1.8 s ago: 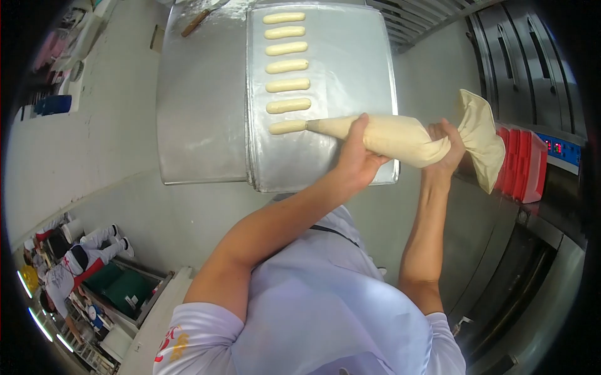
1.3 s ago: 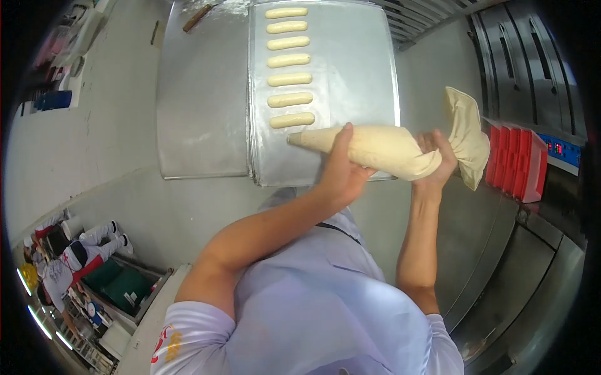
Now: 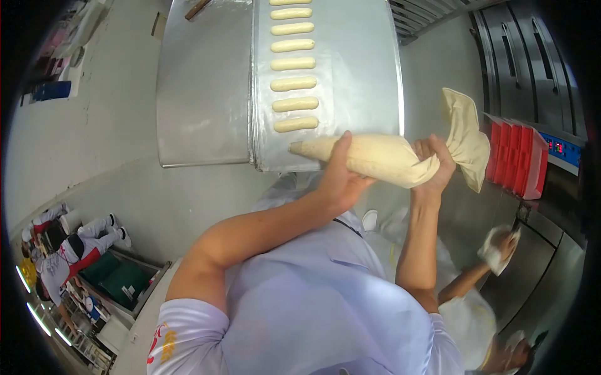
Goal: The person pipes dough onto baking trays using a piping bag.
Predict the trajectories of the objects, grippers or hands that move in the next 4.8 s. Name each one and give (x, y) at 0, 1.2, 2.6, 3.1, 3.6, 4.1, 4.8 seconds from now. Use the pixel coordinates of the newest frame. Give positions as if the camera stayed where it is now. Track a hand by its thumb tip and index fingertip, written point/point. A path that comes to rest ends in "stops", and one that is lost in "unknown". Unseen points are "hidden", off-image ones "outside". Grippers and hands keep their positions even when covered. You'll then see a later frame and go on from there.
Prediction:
cream cloth piping bag with metal nozzle: (385, 157) (429, 155) (440, 37) (475, 71) (444, 93) (471, 105) (442, 105)
left hand: (349, 134)/(368, 136) (424, 129)/(430, 130) (409, 14)/(420, 21) (457, 48)/(457, 53) (421, 79)/(430, 72) (453, 82)/(459, 84) (428, 88)/(433, 81)
right hand: (435, 135)/(440, 156) (488, 182)/(470, 144) (478, 35)/(475, 42) (514, 79)/(508, 86) (487, 84)/(483, 98) (506, 99)/(506, 114) (489, 91)/(486, 112)

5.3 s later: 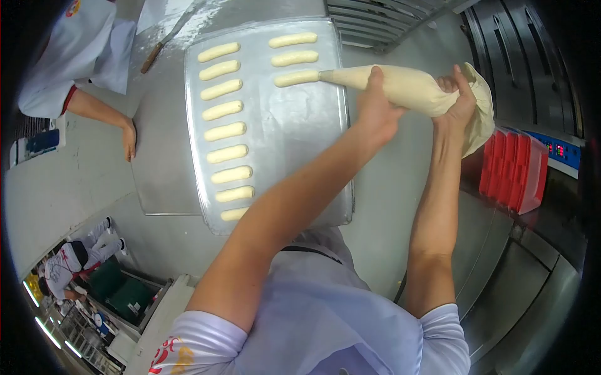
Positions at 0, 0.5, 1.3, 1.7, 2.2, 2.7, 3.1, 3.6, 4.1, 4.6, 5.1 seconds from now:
cream cloth piping bag with metal nozzle: (406, 87) (369, 99) (401, 102) (406, 108) (368, 114) (355, 112) (357, 115) (352, 126) (349, 125) (383, 123) (365, 142)
left hand: (375, 68)/(391, 71) (336, 89)/(352, 82) (369, 86)/(385, 85) (382, 101)/(390, 90) (330, 100)/(350, 89) (314, 96)/(342, 86) (337, 106)/(348, 86) (317, 121)/(332, 109) (313, 117)/(331, 108) (353, 114)/(366, 107) (328, 129)/(346, 126)
right hand: (455, 69)/(457, 85) (425, 69)/(426, 94) (445, 78)/(449, 96) (463, 96)/(453, 98) (449, 115)/(432, 113) (432, 101)/(417, 108) (442, 130)/(424, 108) (421, 113)/(407, 122) (404, 98)/(400, 118) (430, 101)/(431, 120) (419, 118)/(413, 125)

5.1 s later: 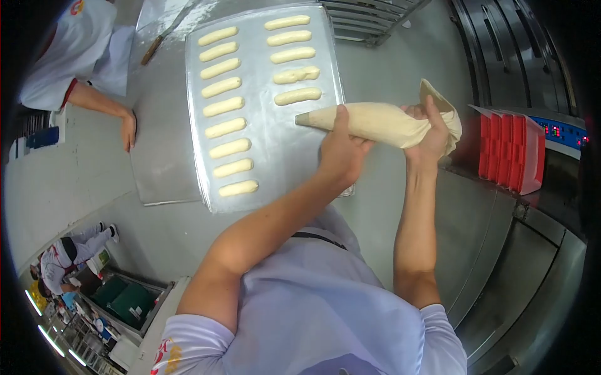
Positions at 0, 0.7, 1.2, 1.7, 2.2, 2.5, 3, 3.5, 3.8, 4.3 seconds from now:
cream cloth piping bag with metal nozzle: (381, 123) (386, 123) (403, 134) (373, 143) (380, 144) (396, 144) (384, 165) (376, 167) (391, 171) (402, 173)
left hand: (345, 109)/(360, 109) (358, 111)/(370, 111) (377, 118)/(388, 117) unknown
right hand: (432, 99)/(427, 105) (427, 96)/(433, 112) (457, 127)/(447, 129) (424, 115)/(418, 129) (424, 112)/(423, 126) (439, 117)/(438, 127) (435, 136)/(432, 149) (415, 133)/(420, 150) (430, 139)/(434, 153) (443, 144)/(444, 155)

